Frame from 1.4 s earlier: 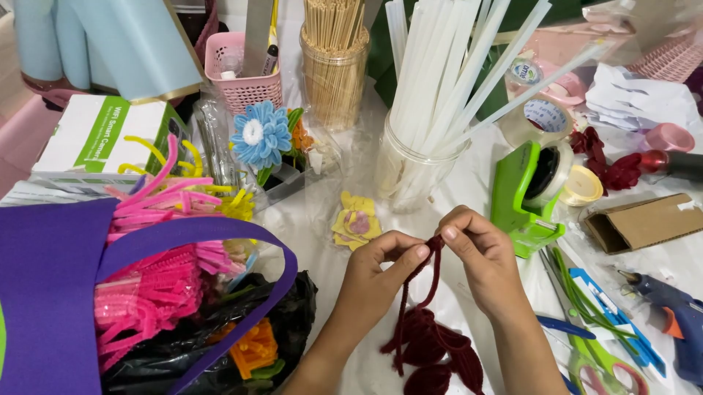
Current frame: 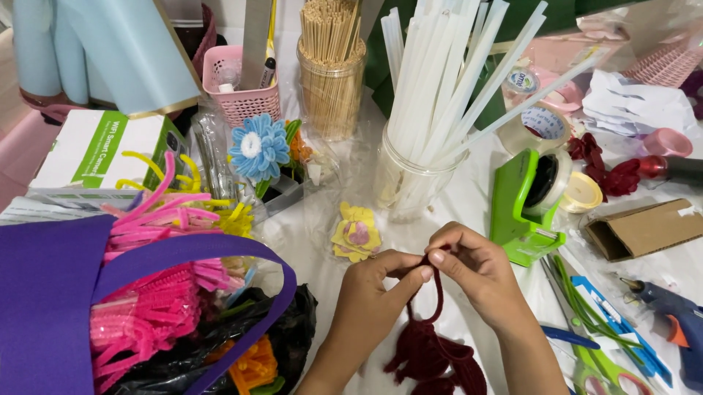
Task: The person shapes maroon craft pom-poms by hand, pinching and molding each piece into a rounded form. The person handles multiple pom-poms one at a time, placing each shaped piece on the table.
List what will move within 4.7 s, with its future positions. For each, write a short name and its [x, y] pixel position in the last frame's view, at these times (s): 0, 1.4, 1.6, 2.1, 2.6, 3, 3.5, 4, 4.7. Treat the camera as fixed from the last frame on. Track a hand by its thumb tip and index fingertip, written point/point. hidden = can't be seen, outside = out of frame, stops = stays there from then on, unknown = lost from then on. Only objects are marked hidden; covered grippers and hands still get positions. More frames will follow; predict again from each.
maroon pipe-cleaner petal: [431, 261] [421, 263] [423, 261] [420, 260] [426, 260] [425, 268] [433, 275] [418, 264] [425, 266]
left hand: [428, 270]/[432, 268] [415, 266]/[418, 266] [420, 266]/[418, 267] [419, 267]/[423, 261] [423, 266]/[420, 266] [425, 273]/[425, 272] [429, 278]/[423, 287] [422, 265]/[420, 270] [425, 273]/[427, 266]
right hand: [432, 253]/[432, 260] [430, 260]/[432, 261] [434, 257]/[434, 255] [440, 256]/[429, 251] [436, 262]/[427, 260] [442, 259]/[436, 264] [445, 264]/[440, 271] [434, 261]/[423, 256] [437, 258]/[438, 256]

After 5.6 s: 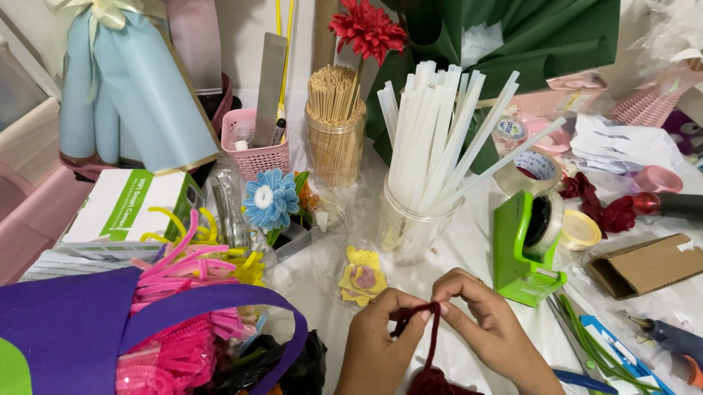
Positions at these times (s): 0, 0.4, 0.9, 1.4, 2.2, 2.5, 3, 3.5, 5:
maroon pipe-cleaner petal: [424, 309] [427, 318] [434, 318] [430, 316] [428, 326] [427, 325] [427, 320] [430, 316] [407, 272]
left hand: [424, 312]/[426, 313] [428, 321]/[426, 317] [431, 322]/[431, 323] [428, 323]/[428, 323] [434, 315]/[426, 329] [430, 317]/[421, 326] [426, 312]/[425, 324] [424, 313]/[422, 322] [410, 290]/[402, 302]
right hand: [439, 303]/[435, 311] [441, 309]/[439, 314] [443, 307]/[441, 312] [440, 302]/[438, 309] [439, 306]/[435, 308] [437, 306]/[434, 312] [436, 306]/[431, 309] [439, 303]/[430, 306] [444, 289]/[439, 275]

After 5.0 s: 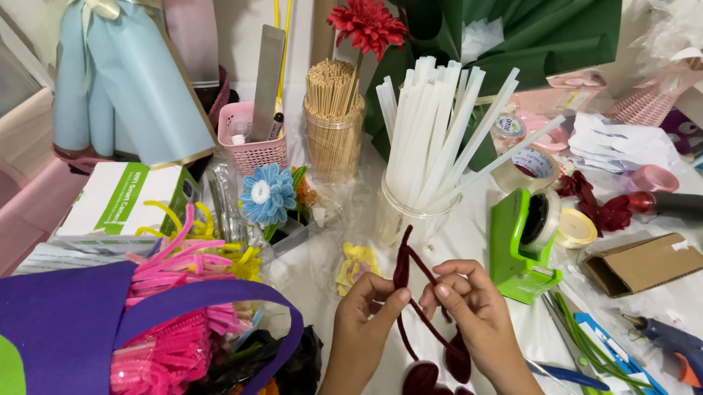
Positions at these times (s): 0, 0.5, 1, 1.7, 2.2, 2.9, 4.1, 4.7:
maroon pipe-cleaner petal: [403, 271] [394, 267] [400, 275] [406, 273] [402, 277] [406, 286] [394, 281] [397, 273]
left hand: [405, 289]/[397, 302] [400, 285]/[393, 293] [409, 289]/[407, 296] [411, 289]/[408, 299] [408, 291]/[406, 304] [415, 296]/[414, 302] [403, 291]/[401, 297] [403, 288]/[401, 306]
right hand: [440, 289]/[435, 274] [415, 307]/[415, 292] [416, 301]/[418, 296] [422, 292]/[426, 294] [424, 295]/[423, 290] [422, 298]/[423, 291] [425, 300]/[420, 287] [412, 301]/[417, 295]

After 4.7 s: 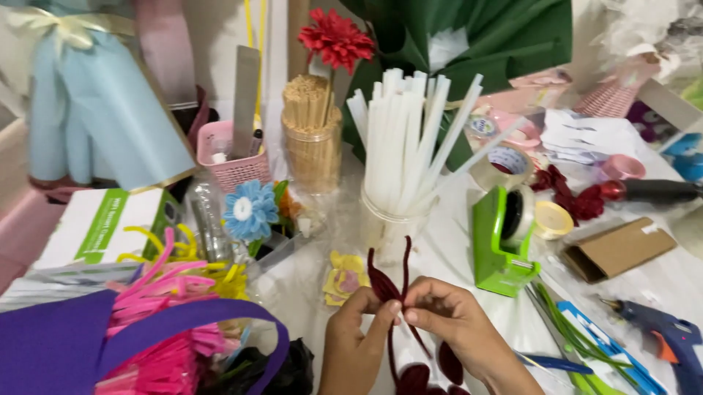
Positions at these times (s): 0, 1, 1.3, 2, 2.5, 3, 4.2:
maroon pipe-cleaner petal: [387, 287] [393, 297] [382, 305] [394, 295] [397, 300] [396, 299] [412, 308]
left hand: [392, 302]/[392, 321] [403, 310]/[404, 319] [389, 304]/[391, 297] [393, 301]/[401, 299] [397, 303]/[399, 305] [398, 305]/[400, 306] [411, 316]/[410, 329]
right hand: [403, 314]/[407, 309] [409, 312]/[416, 314] [402, 326]/[412, 319] [434, 290]/[438, 273] [413, 303]/[408, 298] [413, 302]/[408, 301] [427, 293]/[422, 283]

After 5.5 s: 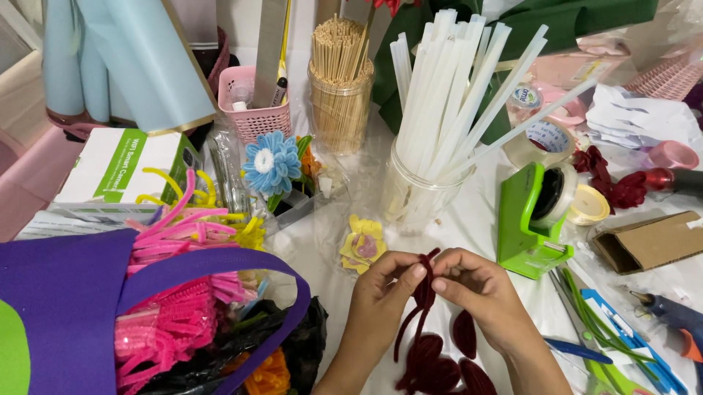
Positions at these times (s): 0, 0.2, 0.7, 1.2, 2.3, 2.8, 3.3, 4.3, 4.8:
maroon pipe-cleaner petal: [424, 287] [425, 290] [428, 295] [430, 287] [432, 288] [421, 276] [427, 283] [435, 277] [425, 276]
left hand: [421, 268]/[427, 268] [426, 270]/[432, 273] [431, 277]/[428, 278] [430, 274]/[430, 272] [431, 275]/[436, 274] [418, 265]/[422, 273] [434, 277]/[435, 282] [438, 283]/[447, 285] [430, 278]/[432, 277]
right hand: [432, 283]/[433, 276] [428, 286]/[435, 280] [437, 291]/[434, 279] [437, 271]/[437, 269] [440, 267]/[440, 269] [437, 269]/[423, 258] [431, 281]/[424, 266] [449, 261]/[441, 263] [437, 268]/[433, 262]

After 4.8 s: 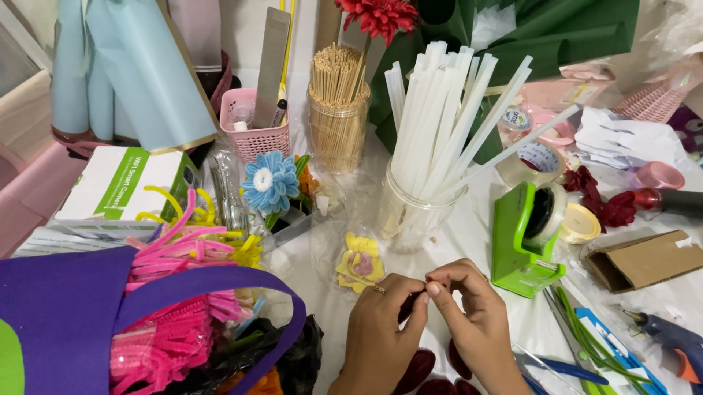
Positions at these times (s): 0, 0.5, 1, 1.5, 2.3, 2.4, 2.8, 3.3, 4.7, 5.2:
maroon pipe-cleaner petal: [421, 294] [421, 312] [415, 311] [390, 273] [397, 274] [401, 280] [408, 285] [404, 281] stops
left hand: [425, 296]/[428, 295] [423, 297]/[428, 312] [429, 309]/[427, 310] [377, 262]/[375, 265] [408, 277]/[408, 284] [412, 281]/[412, 289] [419, 287]/[423, 285] [423, 287]/[423, 288] [419, 288]/[421, 287] [399, 269]/[410, 268]
right hand: [432, 286]/[428, 280] [436, 307]/[424, 281] [435, 288]/[451, 306] [408, 308]/[406, 307] [432, 280]/[412, 305] [428, 287]/[413, 305] [425, 294]/[425, 296] [425, 292]/[430, 291] [428, 298]/[430, 295] [433, 292]/[430, 281]

